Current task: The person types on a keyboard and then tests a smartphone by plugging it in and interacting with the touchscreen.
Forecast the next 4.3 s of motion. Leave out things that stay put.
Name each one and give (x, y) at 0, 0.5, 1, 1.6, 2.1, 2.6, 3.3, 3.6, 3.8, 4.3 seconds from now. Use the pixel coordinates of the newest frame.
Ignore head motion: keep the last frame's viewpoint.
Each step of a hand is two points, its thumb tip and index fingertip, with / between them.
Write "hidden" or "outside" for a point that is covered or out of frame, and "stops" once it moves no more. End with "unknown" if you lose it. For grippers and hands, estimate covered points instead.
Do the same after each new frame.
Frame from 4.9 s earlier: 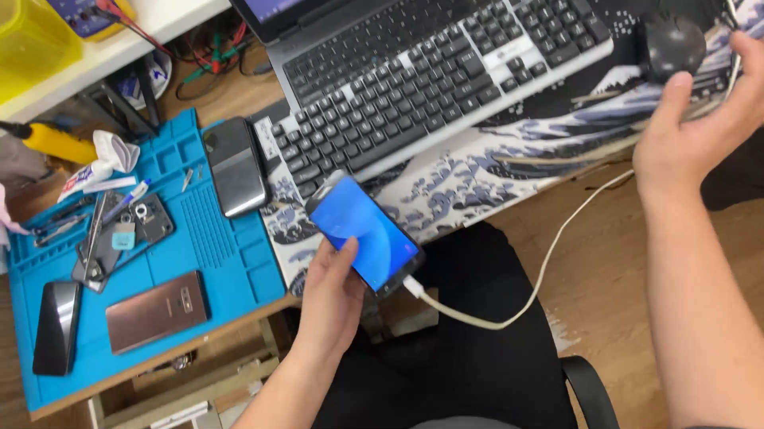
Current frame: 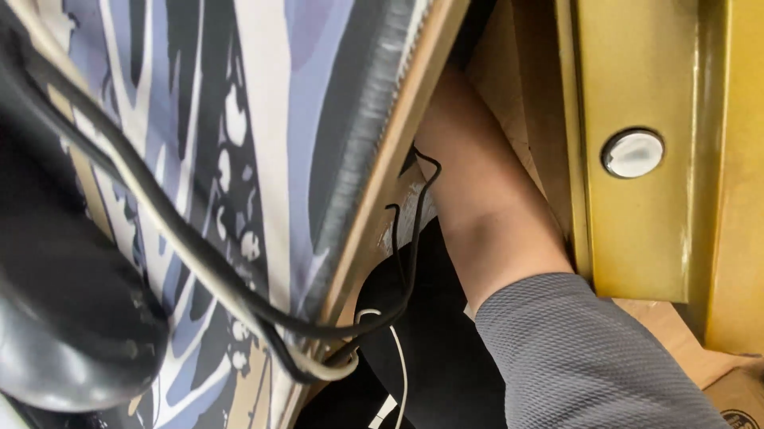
red-edged smartphone: hidden hidden (455, 146) outside outside outside outside outside outside outside
folded white paper receipt: hidden hidden (448, 138) outside outside outside outside outside outside outside
golden cabinet door with round lock: (657, 155) (657, 155) (657, 155) (657, 155) (586, 166) (501, 147) hidden hidden hidden hidden
thin black cable: (400, 298) (400, 298) (400, 298) (400, 298) (400, 298) (400, 298) (415, 328) (338, 323) (339, 320) outside
right hand: (437, 33)/(435, 41) (436, 30)/(431, 46) (469, 183)/(485, 169) outside outside (352, 376)/(333, 301) (318, 370)/(343, 400) (278, 349)/(307, 365) (301, 328)/(328, 333) outside

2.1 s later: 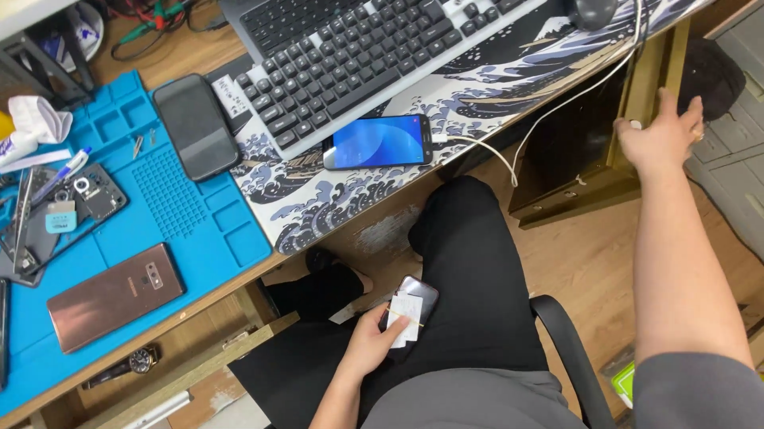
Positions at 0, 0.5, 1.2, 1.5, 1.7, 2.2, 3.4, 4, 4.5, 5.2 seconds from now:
red-edged smartphone: (409, 316) (410, 294) (410, 291) (408, 288) (407, 286) (408, 271) (412, 295) (397, 287) (416, 288) (418, 288)
folded white paper receipt: (405, 318) (405, 294) (407, 291) (406, 288) (404, 284) (404, 275) (412, 298) (403, 287) (422, 289) (454, 274)
yellow rubber band: (407, 318) (408, 294) (409, 291) (408, 288) (406, 284) (405, 274) (412, 298) (401, 286) (420, 285) (419, 288)
golden cabinet door with round lock: (621, 137) (585, 131) hidden hidden hidden hidden hidden hidden hidden hidden
thin black cable: (474, 200) (474, 200) (551, 155) (533, 127) (532, 128) (548, 129) stops
left hand: (409, 316)/(412, 310) (407, 294)/(409, 287) (409, 289)/(411, 286) (409, 287)/(408, 288) (409, 284)/(409, 284) (404, 275)/(405, 270) (402, 298)/(400, 276) (378, 284)/(387, 278) (404, 290)/(404, 277) (398, 284)/(403, 281)
right hand: (618, 124)/(657, 96) (559, 127)/(578, 93) (561, 110)/(567, 121) (541, 100)/(546, 113) (542, 106)/(546, 116) (501, 210)/(523, 177) (427, 282)/(428, 269) (416, 299)/(411, 264) (432, 293)/(432, 275) (474, 266)/(473, 270)

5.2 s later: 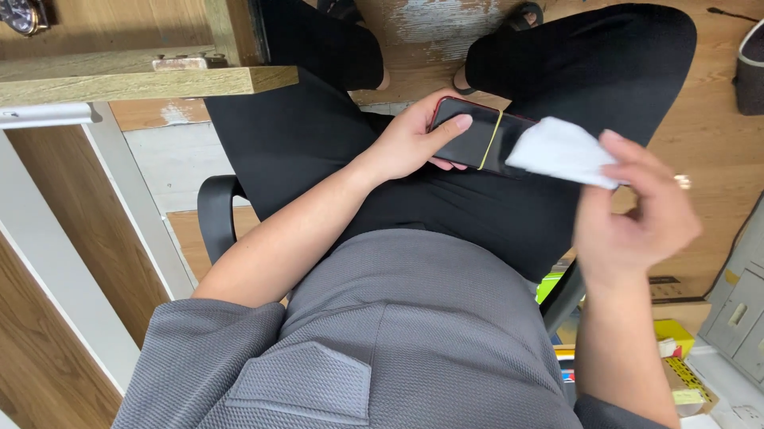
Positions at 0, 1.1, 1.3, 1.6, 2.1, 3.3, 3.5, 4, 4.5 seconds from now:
red-edged smartphone: (489, 138) (487, 137) (486, 137) (491, 137) (505, 130) (516, 103) (509, 111) (533, 128) (552, 129)
folded white paper receipt: (563, 154) (472, 152) (473, 154) (475, 154) (495, 145) (508, 121) (500, 125) (501, 146) (508, 155)
yellow rubber band: (491, 139) (495, 125) (498, 121) (500, 122) (514, 112) hidden hidden (529, 106) hidden
left hand: (468, 118)/(472, 116) (464, 127)/(469, 116) (464, 127)/(467, 106) (465, 122)/(464, 110) (486, 124)/(470, 115) (512, 115)/(493, 88) (487, 120)/(473, 91) (496, 151)/(491, 123) (505, 164)/(505, 130)
right hand: (603, 161)/(602, 168) (487, 173)/(492, 164) (478, 178)/(498, 150) (487, 174)/(499, 145) (519, 168)/(523, 165) (516, 143)/(512, 140) (523, 156)/(518, 136) (547, 157)/(551, 139) (562, 167)/(569, 154)

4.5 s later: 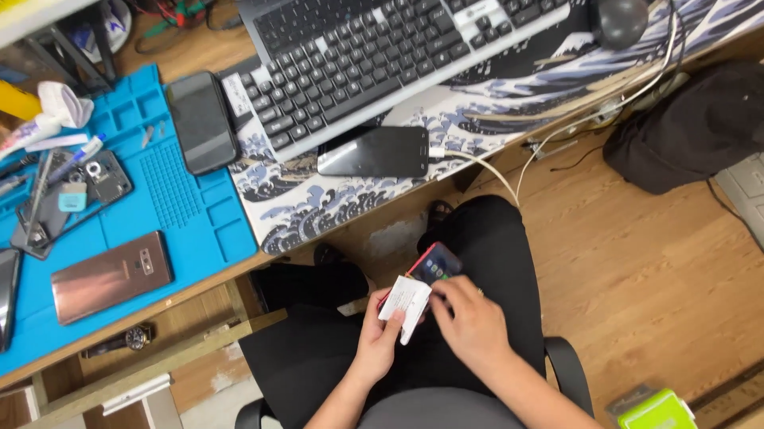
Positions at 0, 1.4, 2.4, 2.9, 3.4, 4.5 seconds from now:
red-edged smartphone: (420, 282) (404, 287) (372, 270) (369, 276) (382, 276) hidden
folded white paper receipt: (405, 306) (388, 300) (375, 294) (391, 296) (400, 295) (396, 319)
yellow rubber band: hidden (432, 284) (411, 295) hidden hidden hidden
left hand: (400, 312)/(399, 293) (377, 307)/(377, 292) (369, 301)/(355, 305) (381, 303)/(347, 279) (391, 303)/(354, 267) (392, 293)/(396, 307)
right hand: (434, 300)/(434, 292) (453, 290)/(467, 315) (406, 312)/(406, 284) (412, 295)/(414, 307) (400, 298)/(413, 298) (400, 316)/(412, 312)

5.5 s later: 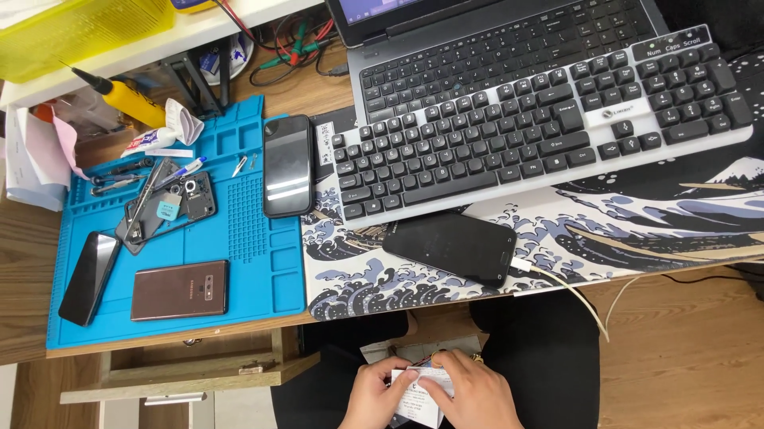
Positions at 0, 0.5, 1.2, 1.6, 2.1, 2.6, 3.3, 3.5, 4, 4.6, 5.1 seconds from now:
red-edged smartphone: (418, 384) (421, 393) (418, 379) (418, 383) (421, 379) (410, 427) outside outside outside outside (338, 386)
folded white paper receipt: (421, 396) (446, 357) (415, 403) (422, 412) (425, 389) outside outside outside outside outside (321, 410)
yellow rubber band: hidden hidden hidden hidden hidden outside outside outside outside outside (307, 400)
left hand: (416, 370)/(415, 372) (396, 361)/(411, 372) (413, 376)/(413, 371) (425, 393)/(421, 379) (421, 373)/(420, 357) (394, 425)/(401, 411) outside outside outside/(341, 425) outside (311, 413)/(296, 384)
right hand: (423, 381)/(436, 366) (457, 365)/(457, 359) (421, 415)/(426, 409) (417, 415)/(426, 406) (426, 379)/(433, 370) outside/(443, 410) outside outside outside outside (497, 329)/(486, 313)

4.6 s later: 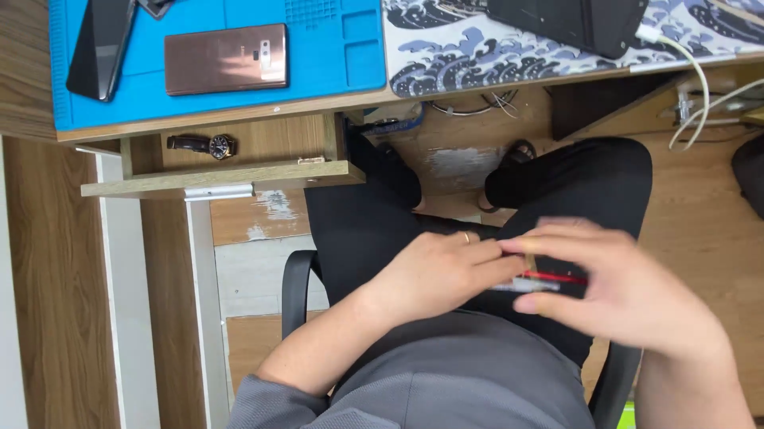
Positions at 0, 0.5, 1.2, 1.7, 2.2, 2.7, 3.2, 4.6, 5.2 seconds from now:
black Samsung smartphone: (567, 19) (567, 19) (579, 28) outside outside outside outside outside outside
red-edged smartphone: (535, 279) (448, 134) (408, 55) (464, 29) (484, 18) stops
folded white paper receipt: (525, 285) (436, 144) (405, 52) (456, 32) (480, 9) stops
yellow rubber band: (529, 263) (435, 126) (432, 23) (489, 2) hidden hidden hidden hidden hidden
white charging cable: (695, 125) (695, 125) outside (657, 159) (593, 145) (571, 124) (572, 120) (566, 139) (562, 144)
left hand: (494, 265)/(520, 264) (437, 142)/(426, 105) (413, 26)/outside (463, 15)/outside (526, 5)/outside outside outside outside outside
right hand: (523, 297)/(510, 241) (660, 58)/(651, 40) (610, 53)/outside outside outside outside outside outside outside

